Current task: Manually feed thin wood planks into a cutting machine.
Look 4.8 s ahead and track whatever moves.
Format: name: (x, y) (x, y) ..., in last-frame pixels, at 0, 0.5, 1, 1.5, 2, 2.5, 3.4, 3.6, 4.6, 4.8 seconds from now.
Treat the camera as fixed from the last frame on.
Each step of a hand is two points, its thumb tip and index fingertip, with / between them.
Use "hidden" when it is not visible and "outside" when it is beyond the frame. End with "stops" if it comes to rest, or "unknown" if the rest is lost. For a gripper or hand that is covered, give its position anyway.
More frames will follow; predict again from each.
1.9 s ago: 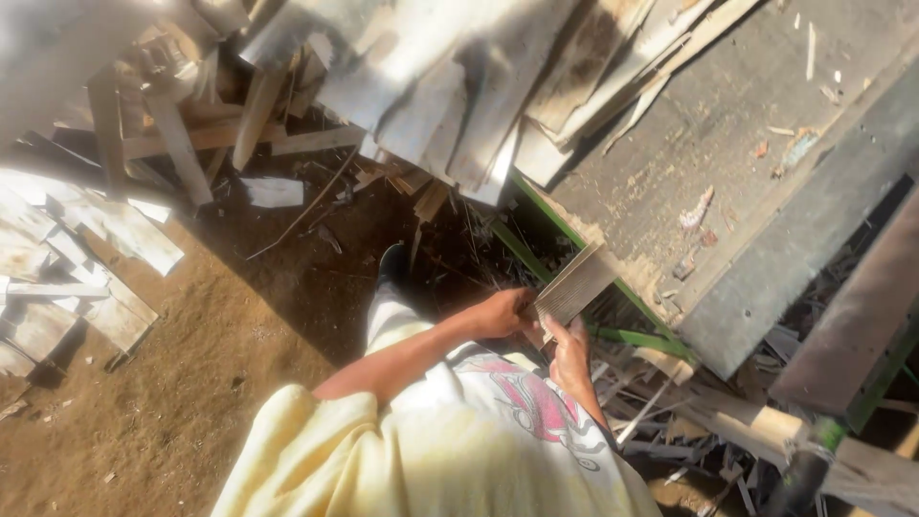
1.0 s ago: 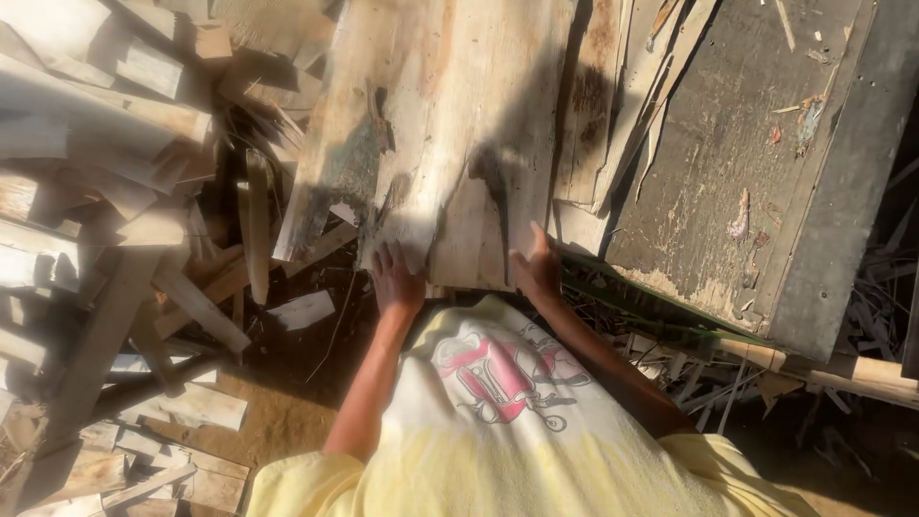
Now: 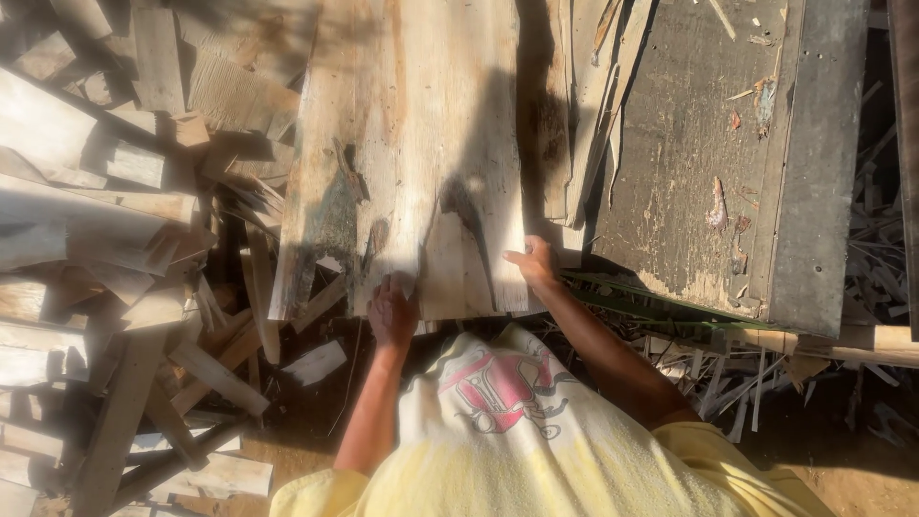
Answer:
forked thin wood plank: (459, 144) (486, 145) (496, 148) (497, 166) (620, 174) (564, 160) (552, 168) (552, 175) (722, 212) (728, 215)
left hand: (419, 288)/(398, 275) (431, 289)/(404, 268) (432, 289)/(420, 276) (464, 271)/(463, 282) (578, 228)/(592, 214) (512, 285)/(511, 264) (509, 283)/(516, 269) (499, 286)/(496, 270) (607, 292)/(615, 287) (614, 282)/(618, 275)
right hand: (505, 253)/(524, 238) (540, 232)/(535, 212) (552, 243)/(554, 230) (557, 274)/(550, 254) (612, 262)/(620, 246) (565, 304)/(602, 278) (601, 306)/(614, 293) (588, 314)/(587, 305) (711, 350)/(717, 333) (737, 352)/(737, 326)

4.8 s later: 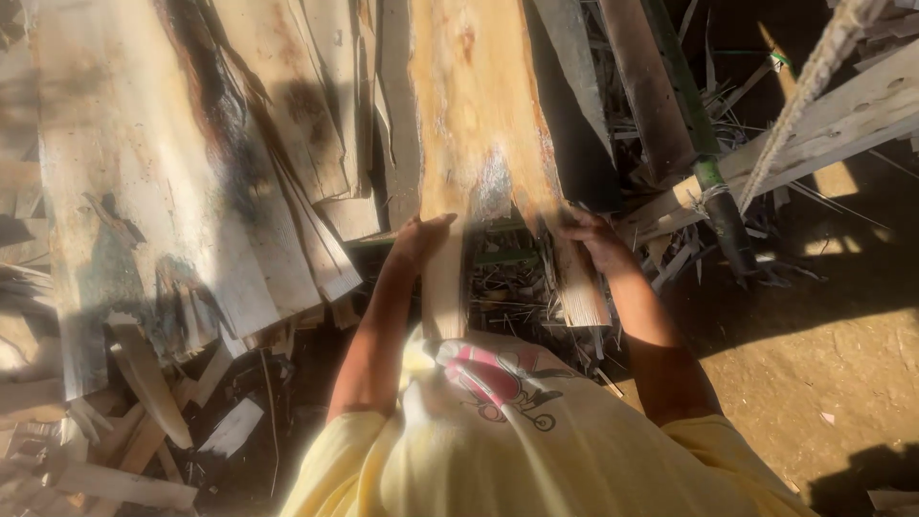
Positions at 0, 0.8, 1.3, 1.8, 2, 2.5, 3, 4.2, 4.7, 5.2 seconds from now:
forked thin wood plank: (481, 115) (542, 107) (593, 113) (584, 115) (581, 111) (580, 120) (544, 127) (536, 123) (551, 73) (562, 42)
green cutter blade lever with black handle: (675, 86) (709, 94) (761, 95) (746, 101) (701, 111) (673, 129) (702, 112) (720, 98) stops
left hand: (447, 223)/(452, 214) (505, 236)/(505, 240) (553, 241)/(553, 229) (552, 211)/(542, 196) (555, 210)/(547, 193) (554, 201)/(542, 184) (516, 219)/(501, 207) (577, 174)/(546, 148) (568, 138)/(562, 129) (556, 105)/(556, 73)
right hand: (558, 228)/(556, 205) (745, 234)/(713, 233) (744, 257)/(734, 226) (730, 259)/(727, 235) (691, 265)/(695, 245) (660, 276)/(667, 257) (693, 260)/(692, 247) (583, 264)/(583, 265) (580, 268)/(579, 243) (588, 268)/(573, 267)

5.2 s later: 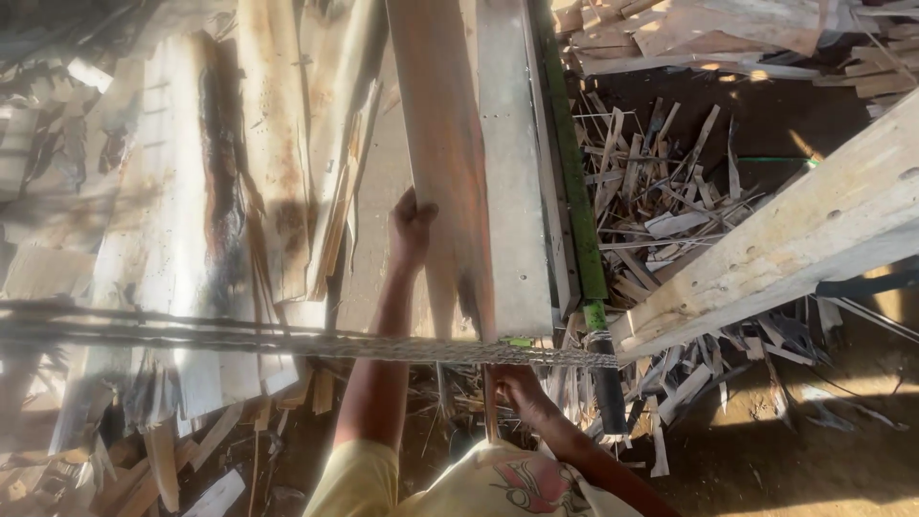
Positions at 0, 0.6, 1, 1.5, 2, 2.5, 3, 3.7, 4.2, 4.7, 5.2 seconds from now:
forked thin wood plank: (445, 158) (480, 216) (478, 211) (480, 223) (485, 227) (498, 215) (507, 220) (502, 238) (500, 217) (479, 253) (475, 238)
green cutter blade lever with black handle: (574, 194) (574, 194) (574, 194) (573, 215) (566, 196) (545, 201) (538, 213) (541, 228) (532, 214) (549, 222) (549, 222)
narrow wood offcut strip: hidden hidden hidden hidden hidden hidden hidden hidden hidden (561, 343) (641, 377)
left hand: (431, 209)/(433, 183) (454, 308)/(447, 287) (453, 307)/(456, 293) (433, 294)/(452, 293) (454, 319)/(455, 302) (471, 298)/(469, 272) (474, 283)/(470, 256) (472, 279)/(469, 254) (475, 277)/(472, 261) (450, 298)/(447, 298) (445, 288)/(442, 285)
right hand: (494, 363)/(486, 361) (543, 396)/(551, 384) (544, 399)/(546, 390) (600, 368)/(590, 356) (591, 362)/(596, 330) (579, 366)/(586, 333) (583, 368)/(595, 344) (582, 379)/(588, 360) (575, 369)/(586, 356) (567, 373)/(572, 356) (633, 426)/(636, 423)

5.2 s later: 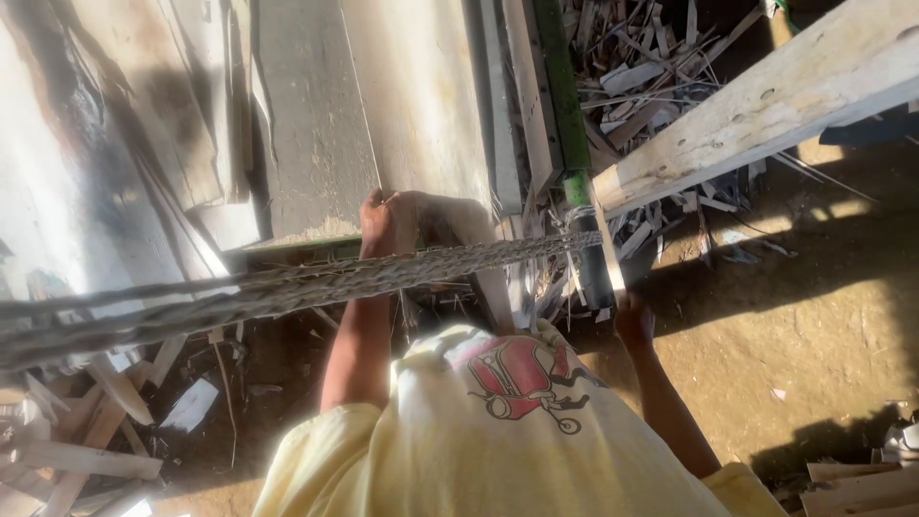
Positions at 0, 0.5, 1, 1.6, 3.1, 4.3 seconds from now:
forked thin wood plank: (424, 122) (437, 98) (444, 86) (468, 79) (492, 94) (486, 85)
green cutter blade lever with black handle: (564, 101) (564, 101) (564, 101) (564, 101) (565, 51) (567, 50)
left hand: (399, 188)/(394, 185) (421, 168)/(398, 146) (447, 136)/(434, 97) (443, 192)/(427, 159) (485, 171)/(477, 140) (483, 191)/(472, 155)
right hand: (603, 298)/(605, 295) (496, 290)/(513, 247) (482, 289)/(487, 245) (525, 298)/(548, 261) (568, 257)/(579, 216) (564, 256)/(583, 213)

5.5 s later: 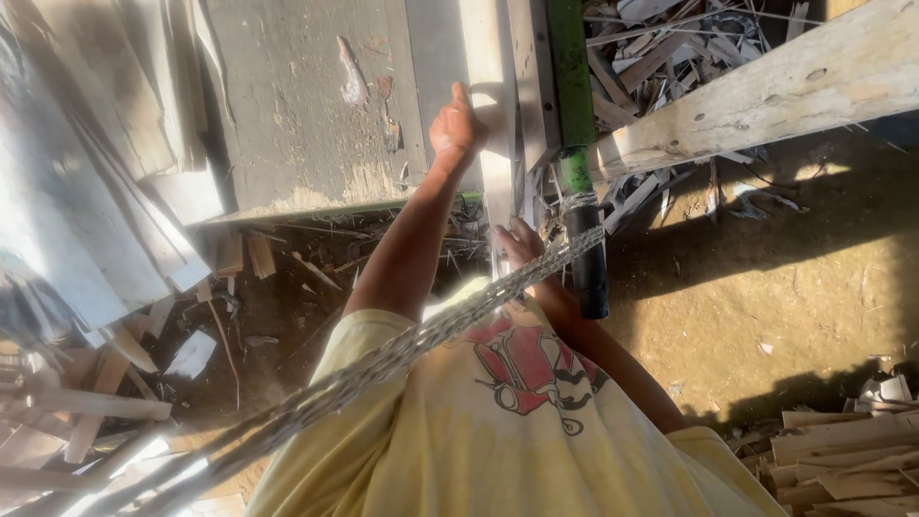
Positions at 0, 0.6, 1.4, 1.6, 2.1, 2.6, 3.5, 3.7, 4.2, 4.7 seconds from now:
forked thin wood plank: (488, 86) (493, 104) (491, 112) (486, 109) (490, 94) (481, 47) (477, 30) (487, 31) (480, 16) (482, 21)
left hand: (478, 123)/(466, 98) (491, 119)/(475, 110) (485, 107)/(477, 106) (479, 108)/(475, 102) (454, 133)/(454, 122) (457, 125)/(450, 121) (453, 107)/(445, 62) (450, 91)/(448, 54) (448, 49)/(454, 68) (452, 82)/(438, 40)
right hand: (502, 231)/(506, 218) (523, 212)/(519, 214) (511, 188)/(512, 176) (511, 186)/(512, 168) (529, 205)/(536, 183) (584, 191)/(574, 195) (580, 176)/(584, 169) (594, 167)/(594, 165) (598, 151)/(599, 151) (589, 163)/(590, 164)

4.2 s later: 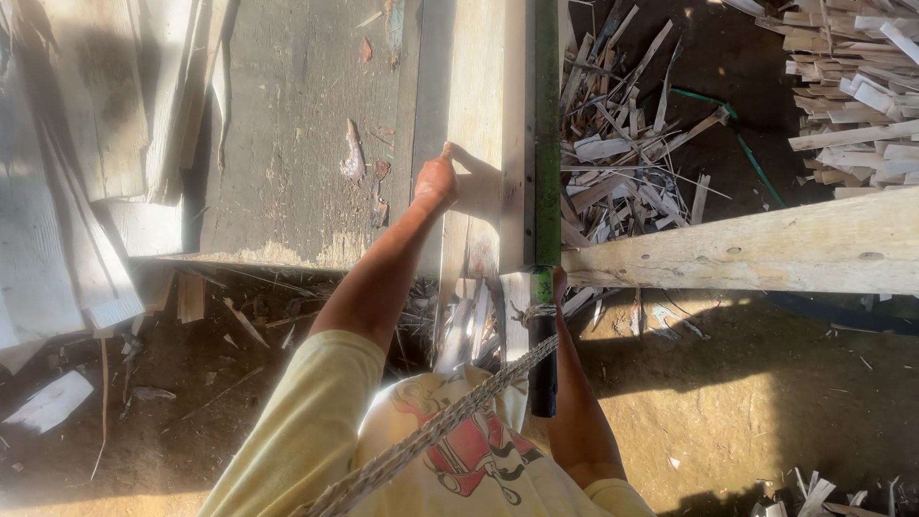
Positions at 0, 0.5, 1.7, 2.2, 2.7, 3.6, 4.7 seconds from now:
forked thin wood plank: (478, 129) (477, 131) (475, 143) (468, 174) (473, 159) (475, 160) (477, 149)
left hand: (448, 149)/(448, 163) (445, 175)/(440, 138) (452, 157)/(450, 148) (448, 169)/(448, 149) (448, 192)/(446, 156) (457, 199)/(453, 162) (457, 203)/(451, 160)
right hand: (555, 258)/(555, 258) (543, 264)/(544, 265) (545, 265)/(546, 256) (534, 264)/(535, 258) (530, 276)/(532, 272) (536, 272)/(544, 272) (538, 272)/(546, 272)

